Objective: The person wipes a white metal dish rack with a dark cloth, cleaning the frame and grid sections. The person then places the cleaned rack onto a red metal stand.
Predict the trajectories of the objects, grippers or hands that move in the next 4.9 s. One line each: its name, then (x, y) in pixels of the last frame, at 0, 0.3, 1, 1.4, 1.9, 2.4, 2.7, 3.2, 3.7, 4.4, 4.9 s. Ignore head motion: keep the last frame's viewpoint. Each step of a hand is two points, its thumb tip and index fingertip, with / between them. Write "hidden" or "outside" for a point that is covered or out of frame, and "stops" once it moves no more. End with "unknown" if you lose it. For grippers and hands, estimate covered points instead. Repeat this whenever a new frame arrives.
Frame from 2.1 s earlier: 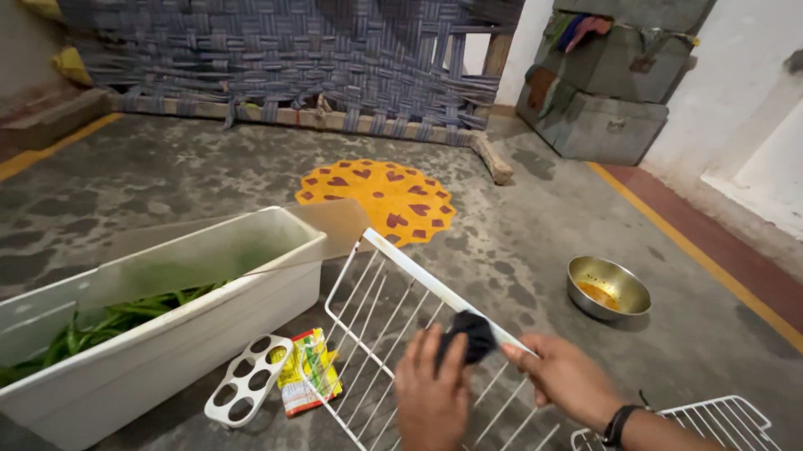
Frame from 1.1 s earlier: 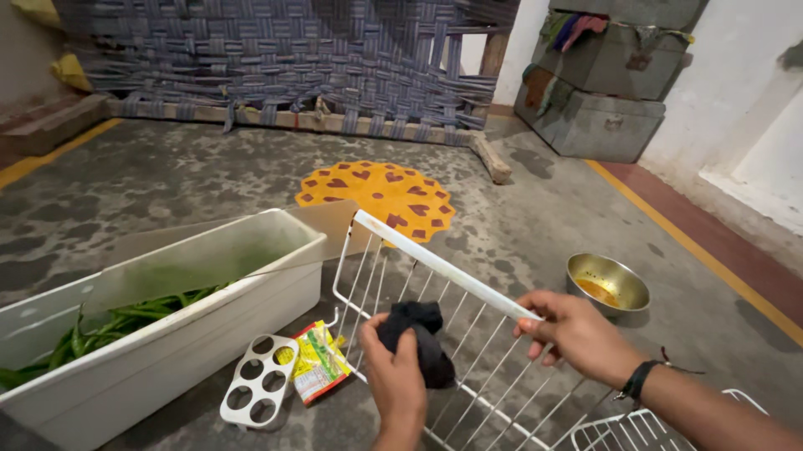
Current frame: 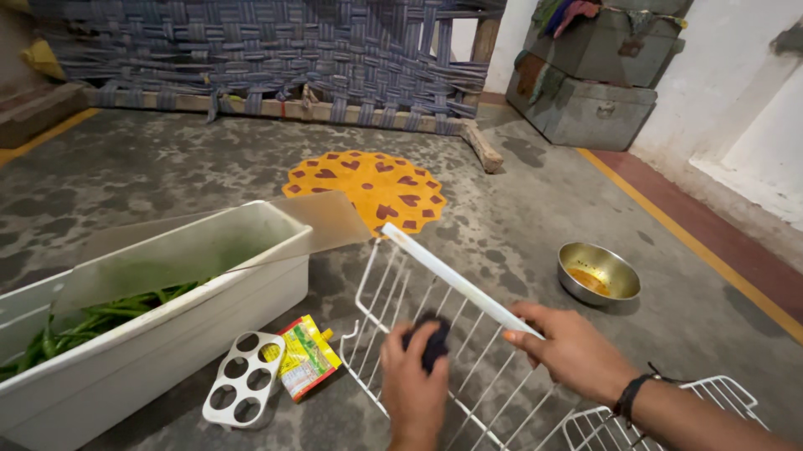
white wire rack: (474, 382) (470, 380) (462, 384) (457, 379) (462, 375) (476, 362) (482, 361) (490, 364) (494, 365) (500, 364) (503, 368)
dark cloth: (429, 341) (424, 310) (409, 302) (438, 306) (430, 345) (459, 343) (469, 362) (488, 380) (516, 347) (537, 411) (583, 410)
left hand: (444, 356)/(433, 321) (429, 316)/(409, 292) (416, 322)/(396, 291) (453, 321)/(426, 288) (444, 341)/(411, 323) (486, 369)/(448, 318) (480, 405)/(491, 350) (513, 414)/(494, 367) (547, 372)/(503, 327) outside/(551, 414) outside/(594, 395)
right hand: (503, 334)/(504, 324) (496, 334)/(495, 321) (483, 343)/(488, 332) (476, 318)/(471, 327) (459, 314)/(456, 305) (489, 288)/(477, 314) (500, 290)/(487, 315) (497, 294)/(485, 311) (542, 322)/(512, 306) (541, 317)/(512, 316) (541, 312)/(513, 307)

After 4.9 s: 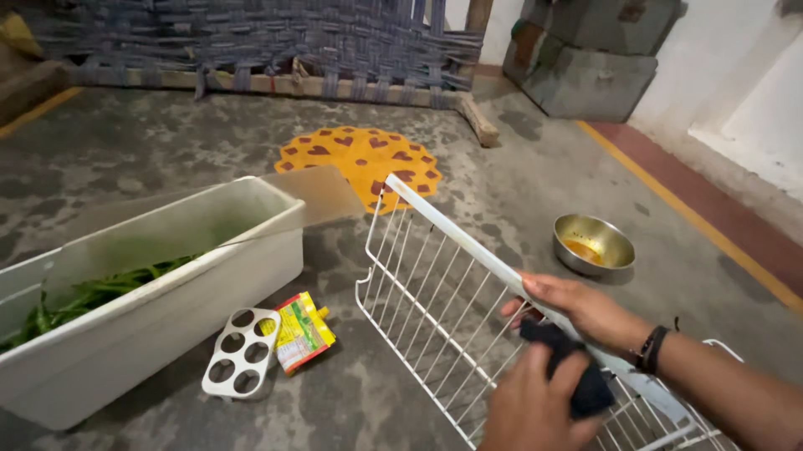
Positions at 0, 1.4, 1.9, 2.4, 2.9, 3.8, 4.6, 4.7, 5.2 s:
white wire rack: (492, 332) (484, 330) (464, 342) (474, 321) (484, 324) (486, 281) (489, 237) (486, 219) (495, 186)
dark cloth: (568, 367) (478, 364) (353, 261) (382, 287) (439, 327) (382, 390) stops
left hand: (592, 422)/(580, 354) (488, 381)/(486, 349) (335, 261)/(319, 254) (418, 310)/(409, 301) (459, 337)/(444, 336) (412, 313)/(387, 277) (568, 261)/(560, 184) (568, 286)/(566, 209) (535, 293)/(570, 263)
right hand: (529, 276)/(502, 273) (515, 316)/(505, 293) (515, 341)/(490, 282) (522, 335)/(503, 282) (527, 329)/(514, 274) (546, 283)/(548, 260) (633, 219)/(581, 230) (684, 186)/(631, 192) (561, 249)/(589, 168)

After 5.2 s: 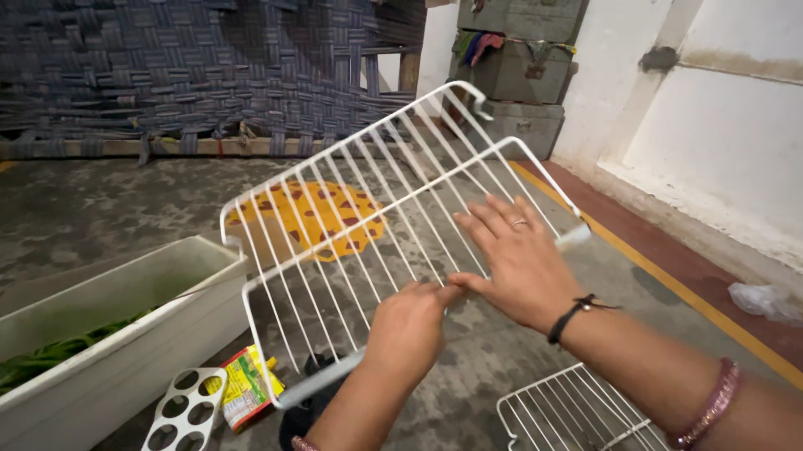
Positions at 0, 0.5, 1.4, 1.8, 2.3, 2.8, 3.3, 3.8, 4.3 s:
white wire rack: (391, 232) (430, 205) (714, 62) outside hidden hidden hidden hidden hidden
left hand: (437, 318)/(461, 289) (439, 325)/(459, 313) (623, 207)/(677, 192) outside unknown
right hand: (450, 278)/(460, 211) (471, 261)/(494, 240) (726, 151)/(768, 136) outside unknown

